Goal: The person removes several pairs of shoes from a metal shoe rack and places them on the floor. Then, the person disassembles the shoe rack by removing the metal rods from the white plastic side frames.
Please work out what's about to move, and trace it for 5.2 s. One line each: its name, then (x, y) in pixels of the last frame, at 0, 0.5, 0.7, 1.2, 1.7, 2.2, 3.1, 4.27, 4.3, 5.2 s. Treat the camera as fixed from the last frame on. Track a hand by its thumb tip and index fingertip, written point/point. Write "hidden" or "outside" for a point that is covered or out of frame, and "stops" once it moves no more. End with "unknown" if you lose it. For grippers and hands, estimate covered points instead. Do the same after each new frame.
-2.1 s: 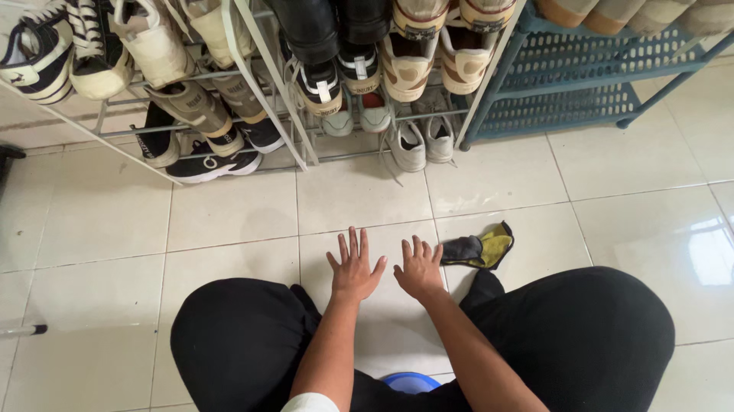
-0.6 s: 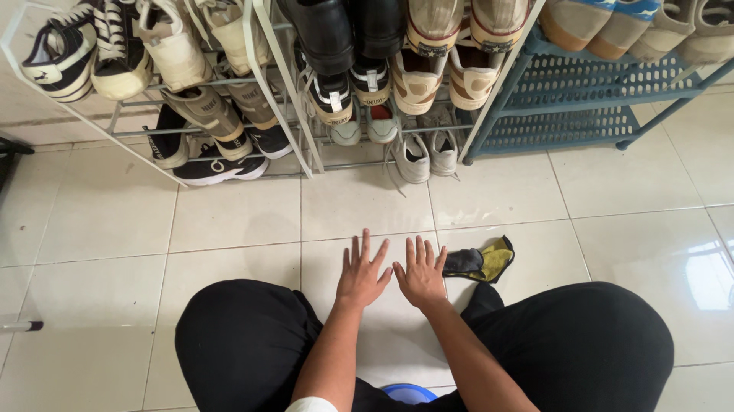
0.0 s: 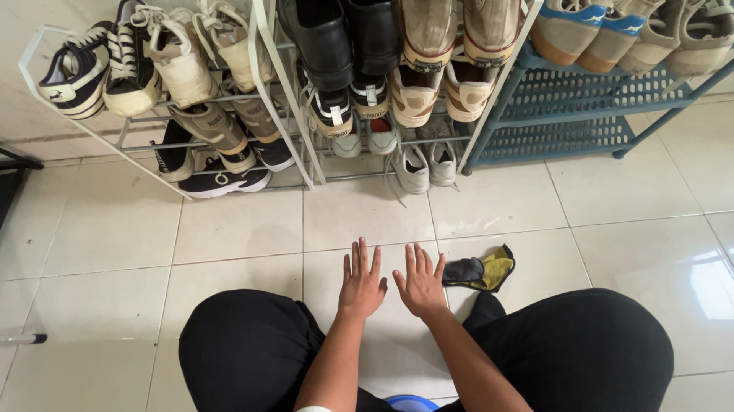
gray canvas sneaker with cream toe: (428, 29) (428, 29) (428, 29) (428, 29) (428, 29) (416, 2) (435, 18) (460, 199) (459, 200) (461, 209)
gray canvas sneaker with cream toe: (490, 26) (490, 26) (490, 26) (490, 26) (490, 26) outside (506, 64) (489, 213) (488, 214) (485, 219)
left hand: (385, 281)/(376, 247) (383, 275)/(374, 246) (385, 276)/(372, 246) (404, 223)/(385, 184) (459, 63)/outside (444, 31)/(447, 1) (449, 35)/outside (464, 207)/(452, 194) (464, 206)/(452, 194) (462, 248)/(455, 223)
right hand: (395, 273)/(411, 246) (395, 274)/(407, 247) (394, 275)/(405, 247) (457, 176)/(475, 152) (477, 40)/(515, 11) (477, 33)/(497, 16) (543, 87)/(549, 68) (497, 212)/(501, 213) (496, 211)/(501, 212) (487, 276)/(505, 265)

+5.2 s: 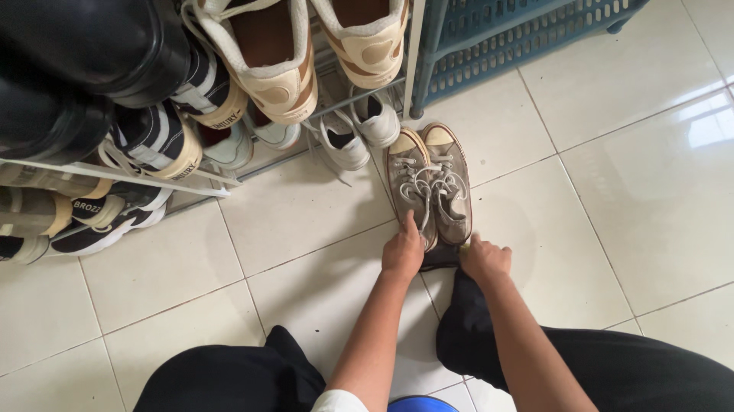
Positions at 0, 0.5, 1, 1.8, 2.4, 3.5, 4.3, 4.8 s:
gray canvas sneaker with cream toe: (412, 189) (402, 185) (406, 202) (392, 238) stops
black leather dress shoe: (46, 114) (46, 114) (46, 114) (46, 114) outside (211, 377) (302, 271) (305, 249)
black leather dress shoe: (115, 46) (115, 46) (115, 46) (115, 46) outside (280, 340) (334, 262) (340, 236)
yellow and gray cloth: (443, 257) (515, 254) (570, 237) (529, 260) stops
left hand: (423, 237)/(409, 209) (410, 241)/(403, 223) (410, 258)/(402, 239) (337, 246)/(308, 226) (141, 157)/outside outside (313, 316)/(310, 300) (338, 306)/(321, 287)
right hand: (457, 255)/(475, 235) (532, 247)/(537, 242) (584, 231)/(595, 219) (431, 197)/(437, 182) (137, 141)/(84, 35) outside/(348, 396) (353, 309)/(353, 282) (363, 297)/(363, 284)

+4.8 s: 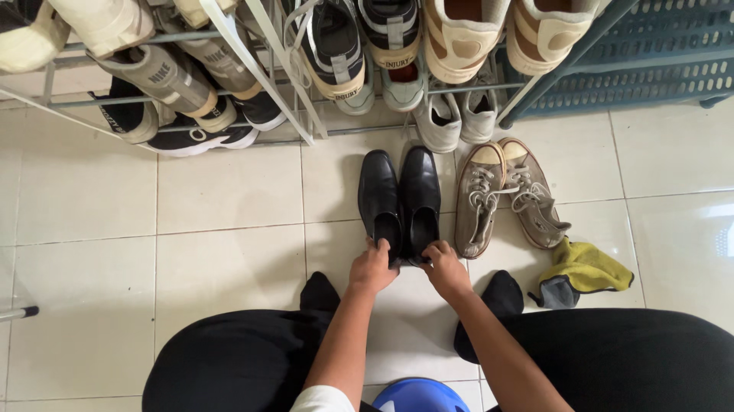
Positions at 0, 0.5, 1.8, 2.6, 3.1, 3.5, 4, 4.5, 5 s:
black leather dress shoe: (421, 201) (430, 215) stops
brown and cream sneaker: (461, 34) (461, 34) (518, 119) (493, 203) (499, 202) (488, 207) stops
brown and cream sneaker: (546, 31) (546, 31) (619, 135) (556, 198) (552, 192) (543, 199) stops
black sneaker with gray stripe: (331, 48) (331, 48) (331, 48) (331, 48) (331, 48) (331, 48) (317, 37) (308, 56) (352, 158)
black sneaker with gray stripe: (390, 32) (390, 32) (390, 32) (390, 32) (390, 32) (390, 32) (381, 25) (382, 47) (426, 149)
left hand: (394, 266)/(383, 244) (413, 224)/(397, 203) (518, 211)/(503, 187) (491, 259)/(493, 246) (502, 263)/(483, 234) (446, 197)/(431, 174) (362, 103)/(328, 51) (354, 119)/(315, 96) (389, 245)/(353, 228)
right hand: (421, 266)/(425, 254) (485, 182)/(510, 157) (611, 237)/(636, 215) (557, 252)/(569, 237) (543, 249)/(556, 228) (531, 211)/(569, 186) (386, 95)/(402, 22) (380, 109)/(407, 71) (428, 240)/(460, 210)

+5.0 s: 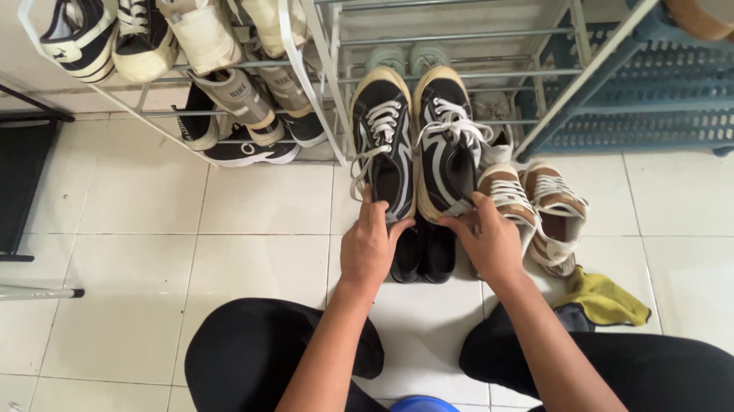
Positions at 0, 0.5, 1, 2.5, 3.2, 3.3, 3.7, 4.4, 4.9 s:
black sneaker with gray stripe: (383, 143) (396, 206) (402, 212) (370, 228) (398, 207) (398, 208) (410, 209) (410, 219) (410, 219)
black sneaker with gray stripe: (446, 143) (445, 207) (449, 212) (464, 214) stops
left hand: (411, 221)/(381, 204) (413, 259)/(391, 238) (414, 268)/(404, 245) (386, 262)/(360, 252) (416, 233)/(413, 228) (425, 238)/(426, 227) (432, 257)/(448, 232) (400, 183)/(379, 156) (405, 136)/(393, 101)
right hand: (446, 221)/(475, 195) (445, 253)/(465, 227) (445, 263)/(466, 240) (393, 212)/(405, 182) (439, 258)/(460, 217) (443, 259)/(467, 222) (441, 265)/(453, 239) (430, 189)/(436, 157) (427, 120)/(440, 99)

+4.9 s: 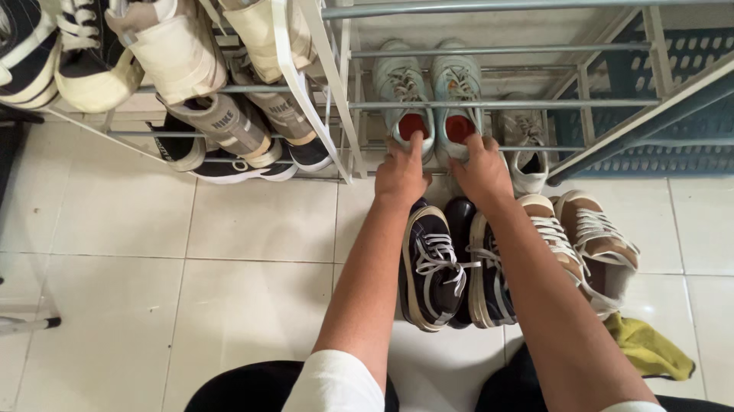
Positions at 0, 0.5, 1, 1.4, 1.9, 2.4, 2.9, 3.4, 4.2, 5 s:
mint shoe with red insole: (405, 101) (388, 169) (359, 249) (324, 273) (332, 273) (329, 267) stops
mint shoe with red insole: (458, 101) (439, 172) (410, 246) (367, 273) (371, 268) (366, 261) stops
off-white sneaker: (479, 174) (479, 174) (479, 174) (479, 174) (479, 174) (479, 174) (488, 142) (480, 133) (463, 159) (451, 189)
off-white sneaker: (525, 149) (525, 149) (525, 149) (525, 149) (525, 149) (525, 149) (534, 140) (536, 126) (522, 147) (504, 189)
left hand: (425, 179)/(413, 140) (401, 215)/(386, 200) (368, 289)/(360, 265) (328, 320)/(331, 298) (342, 323)/(338, 312) (392, 265)/(384, 248) (489, 204)/(485, 181) (485, 190)/(484, 168) (471, 209)/(452, 183) (451, 229)/(439, 203)
right hand: (452, 165)/(468, 141) (438, 225)/(456, 201) (408, 285)/(431, 251) (362, 309)/(375, 284) (373, 335)/(375, 320) (446, 273)/(451, 261) (532, 194)/(543, 171) (530, 175)/(541, 165) (501, 180)/(519, 172) (490, 207)/(520, 192)

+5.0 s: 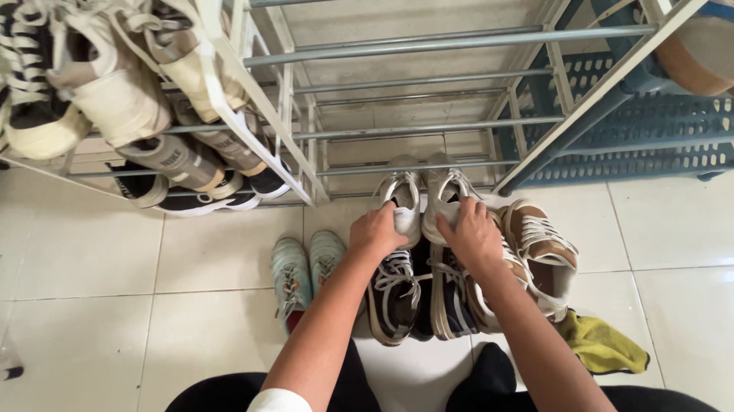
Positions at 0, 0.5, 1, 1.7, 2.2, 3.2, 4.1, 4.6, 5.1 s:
off-white sneaker: (398, 204) (390, 241) (306, 291) (303, 293) (295, 289) (305, 312) stops
off-white sneaker: (446, 200) (437, 237) (341, 272) (350, 285) (355, 293) stops
white shoe rack with metal rods: (424, 109) (424, 109) (424, 109) (424, 109) (424, 109) (428, 103) (457, 77) (465, 117) (374, 181)
left hand: (404, 241)/(391, 217) (399, 295)/(385, 264) (315, 352)/(302, 317) (323, 350)/(305, 326) (321, 336)/(297, 315) (304, 127)/(266, 117) (188, 69)/(183, 72) (107, 152)/(95, 146) outside
right hand: (437, 217)/(464, 202) (424, 253)/(456, 231) (342, 311)/(366, 274) (369, 318)/(373, 306) (385, 306)/(387, 298) (590, 100)/(605, 97) outside outside (694, 36)/(654, 77)

